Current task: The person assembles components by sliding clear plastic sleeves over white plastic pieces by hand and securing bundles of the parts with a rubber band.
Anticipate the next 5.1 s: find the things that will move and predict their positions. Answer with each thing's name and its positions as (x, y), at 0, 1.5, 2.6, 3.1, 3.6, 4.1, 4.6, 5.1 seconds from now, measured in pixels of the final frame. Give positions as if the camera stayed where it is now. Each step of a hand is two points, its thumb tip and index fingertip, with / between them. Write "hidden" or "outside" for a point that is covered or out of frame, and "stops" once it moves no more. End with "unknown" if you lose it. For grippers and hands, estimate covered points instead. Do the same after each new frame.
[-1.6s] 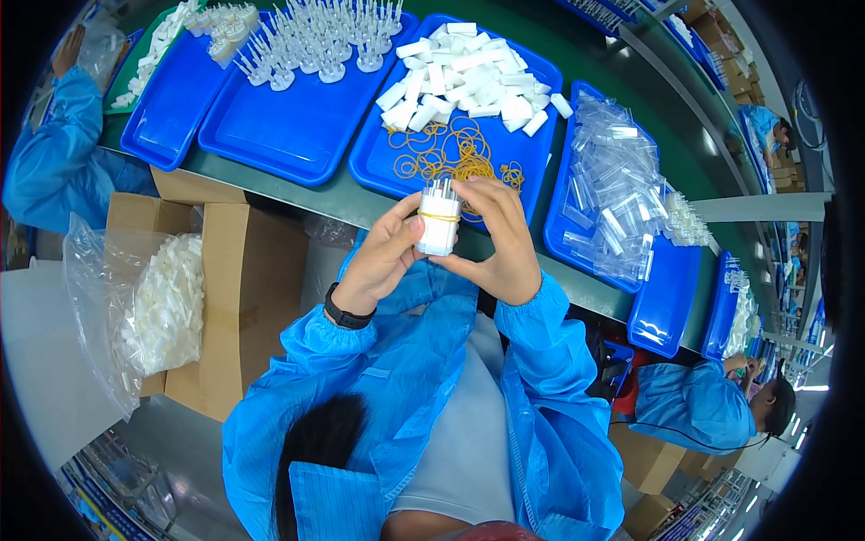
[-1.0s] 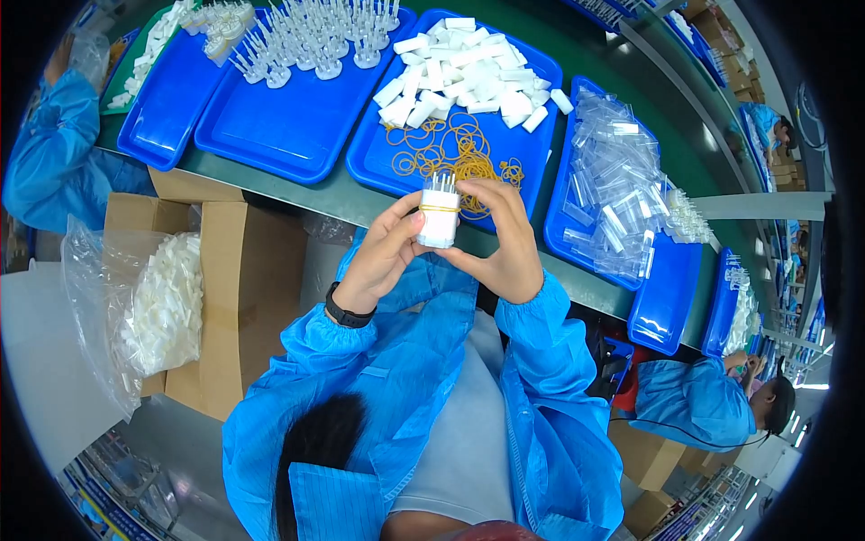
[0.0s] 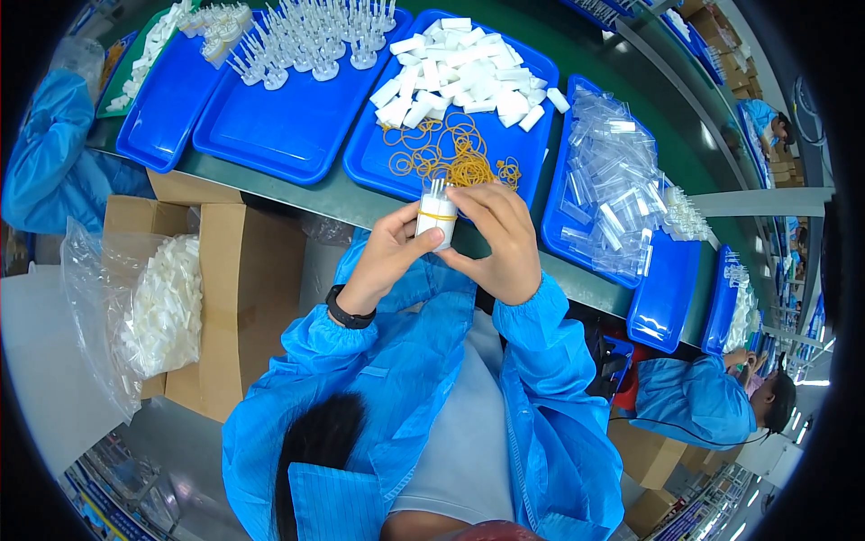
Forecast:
rubber-banded bundle of white parts: (435, 218) (460, 244) (690, 248) hidden hidden hidden hidden hidden
clear pronged plastic holder: hidden hidden hidden hidden (326, 67) (329, 85) (319, 112) (382, 158)
left hand: (439, 228)/(446, 201) (458, 276)/(426, 170) (439, 270)/(435, 200) (364, 156)/(361, 115) (342, 79)/(316, 69) (329, 103)/(326, 77) (286, 116)/(309, 100) (353, 163)/(361, 134)
right hand: (452, 245)/(456, 193) (451, 276)/(459, 211) (693, 245)/(702, 247) (689, 257)/(709, 259) (647, 219)/(662, 196) (520, 108)/(502, 83) (483, 95)/(479, 79) (481, 103)/(474, 85)

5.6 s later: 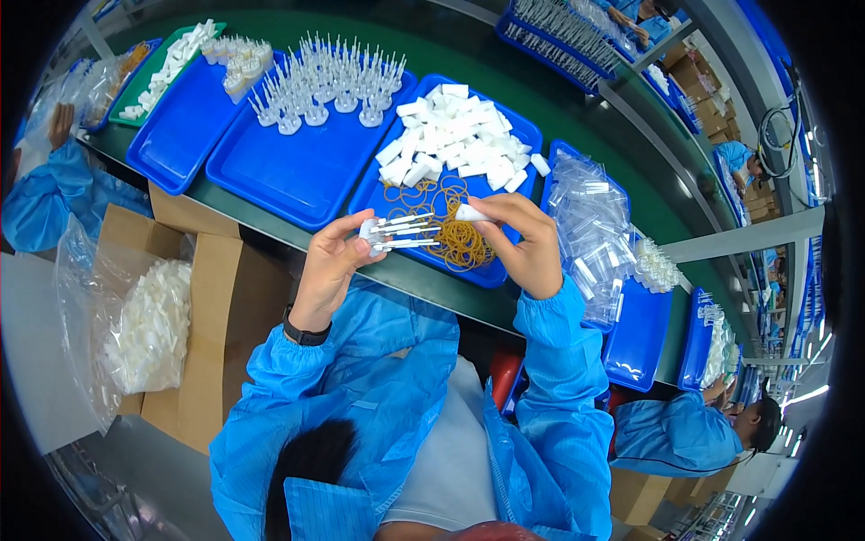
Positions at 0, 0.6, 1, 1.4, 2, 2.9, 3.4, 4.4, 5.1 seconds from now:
clear pronged plastic holder: (392, 234) (407, 250) (416, 263) (425, 271) (418, 272) (416, 266) (403, 258) (423, 282) (410, 266)
white plastic piece: (472, 214) (473, 245) (470, 256) (466, 258) (460, 259) (421, 257) (407, 247) hidden hidden
white plastic piece: hidden hidden hidden hidden hidden (471, 169) (473, 207) (419, 271) (416, 260)
left hand: (364, 241)/(369, 210) (389, 261)/(391, 228) (396, 277)/(398, 240) (407, 285)/(412, 251) (398, 278)/(407, 249) (391, 279)/(397, 243) (385, 271)/(385, 238) (406, 291)/(412, 259) (387, 279)/(396, 244)
right hand: (481, 225)/(475, 202) (483, 255)/(477, 232) (483, 257)/(475, 240) (482, 253)/(475, 247) (472, 270)/(471, 249) (482, 183)/(477, 168) (488, 213)/(488, 200) (449, 282)/(435, 267) (503, 189)/(504, 180)

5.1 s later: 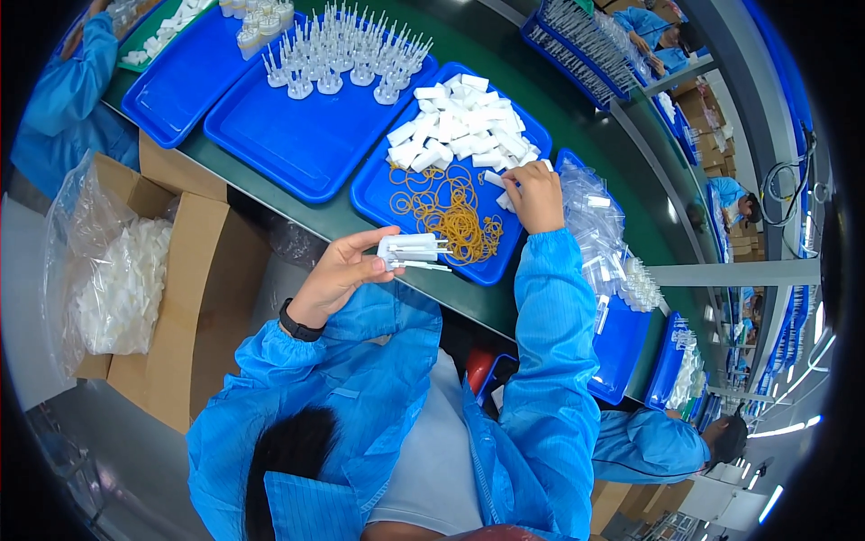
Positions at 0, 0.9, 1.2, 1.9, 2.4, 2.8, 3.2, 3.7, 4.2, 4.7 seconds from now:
clear pronged plastic holder: (408, 252) (406, 241) (418, 260) (379, 244) (376, 254) (375, 254) (375, 253) (380, 251) (404, 246) (420, 266)
white plastic piece: (496, 179) (464, 241) (428, 258) hidden hidden hidden hidden hidden hidden hidden
white plastic piece: hidden (519, 203) (519, 203) (503, 200) (492, 192) (495, 190) (502, 198) (511, 201) (491, 233) (438, 261)
left hand: (383, 262)/(396, 226) (378, 247)/(387, 219) (395, 267)/(405, 237) (354, 235)/(372, 222) (355, 233)/(375, 226) (355, 232)/(374, 223) (353, 232)/(373, 223) (359, 253)/(375, 225) (376, 248)/(391, 230) (394, 265)/(407, 243)
right hand: (507, 186)/(509, 178) (478, 255)/(472, 238) (458, 269)/(445, 254) (508, 207)/(508, 190) (483, 199)/(490, 195) (495, 197)/(491, 195) (486, 211)/(488, 193) (501, 203)/(506, 199) (506, 246)/(507, 231) (464, 277)/(454, 262)

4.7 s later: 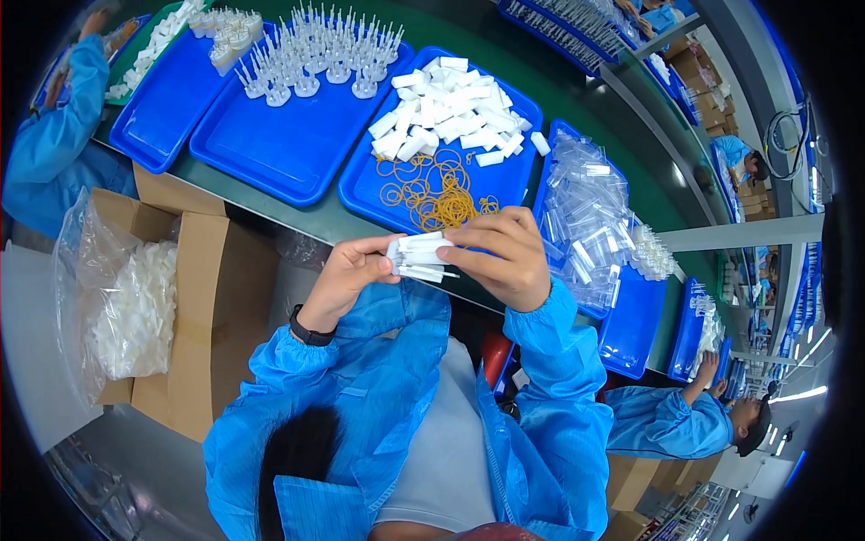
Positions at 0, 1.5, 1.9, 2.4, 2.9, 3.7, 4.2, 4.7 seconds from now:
clear pronged plastic holder: (418, 257) (405, 238) (418, 254) (397, 237) (401, 246) (305, 147) stops
white plastic piece: (491, 158) (454, 230) (424, 248) hidden hidden hidden hidden hidden
left hand: (390, 259)/(403, 235) (377, 241)/(384, 221) (394, 255)/(401, 235) (383, 269)/(399, 228) (394, 280)/(406, 237) (309, 168)/(264, 106) (412, 232)/(426, 220) (498, 160)/(519, 142)
right hand: (460, 264)/(447, 250) (470, 242)/(460, 226) (459, 260)/(444, 248) (470, 248)/(463, 209) (417, 274)/(408, 239) (516, 259)/(520, 225) (526, 216)/(528, 199) (522, 201)/(530, 182)

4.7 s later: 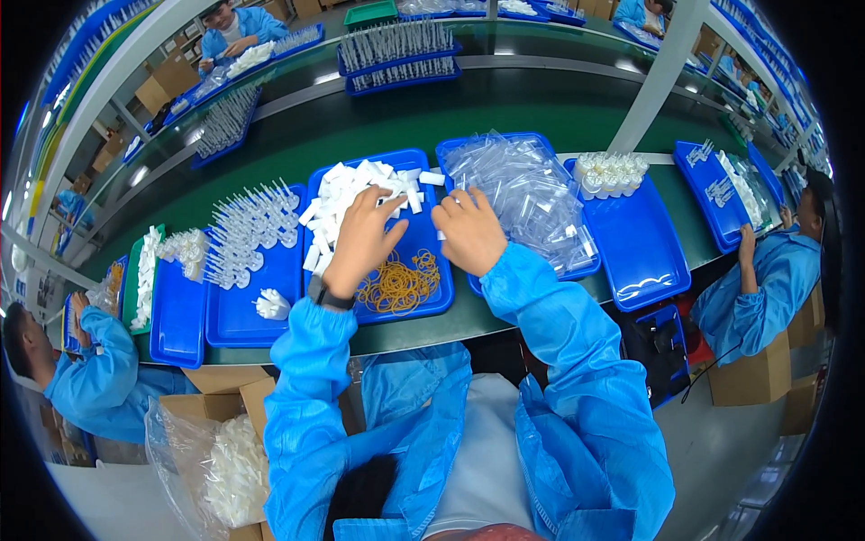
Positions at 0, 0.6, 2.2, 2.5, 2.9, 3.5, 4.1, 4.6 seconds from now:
left hand: (400, 223)/(404, 197) (408, 184)/(412, 173) (351, 393)/(361, 377) (322, 367)/(327, 360) (355, 411)/(364, 410) (374, 434)/(378, 433) (392, 396)/(395, 392) (371, 395)/(373, 394)
right hand: (448, 235)/(441, 217) (446, 201)/(441, 183) (537, 409)/(515, 400) (559, 333)/(560, 351) (513, 388)/(513, 394) (498, 399)/(499, 401) (517, 383)/(519, 378) (493, 376)/(487, 366)

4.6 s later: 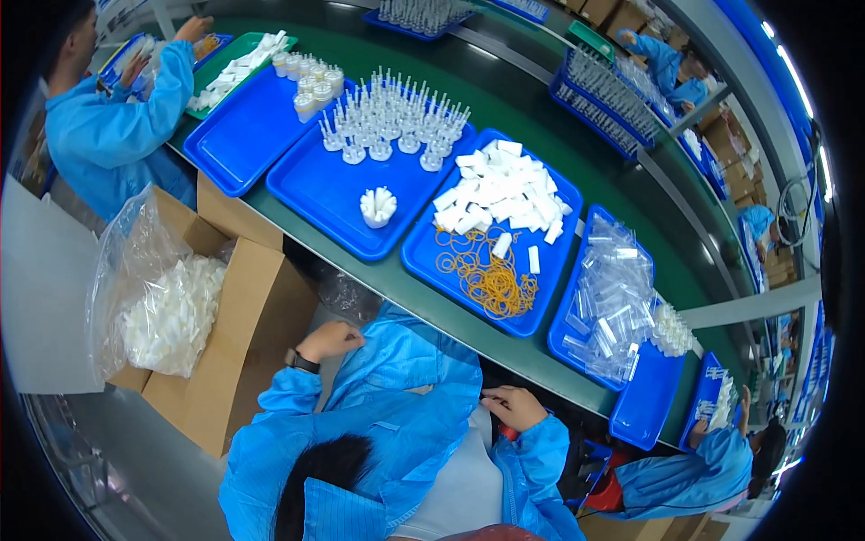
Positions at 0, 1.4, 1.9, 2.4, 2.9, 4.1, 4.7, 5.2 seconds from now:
clear pronged plastic holder: hidden (415, 225) (423, 276) (428, 280) (430, 283) (431, 296) (442, 293) (449, 299)
white plastic piece: hidden hidden (477, 216) (481, 222) (479, 280) (435, 302) (443, 300) (451, 306)
white plastic piece: hidden hidden hidden (425, 243) (425, 243) (448, 237) (499, 268) (503, 283)
left hand: (362, 341)/(362, 340) (405, 269)/(399, 213) (394, 277)/(407, 253) (404, 284)/(411, 257) (409, 286)/(414, 264) (413, 301)/(419, 273) (420, 297)/(428, 273) (428, 304)/(435, 278)
right hand: (487, 405)/(485, 392) (445, 215)/(448, 215) (480, 227)/(471, 211) (491, 238)/(494, 229) (497, 293)/(486, 273) (452, 245)/(457, 234) (501, 277)/(502, 266) (509, 293)/(515, 280)

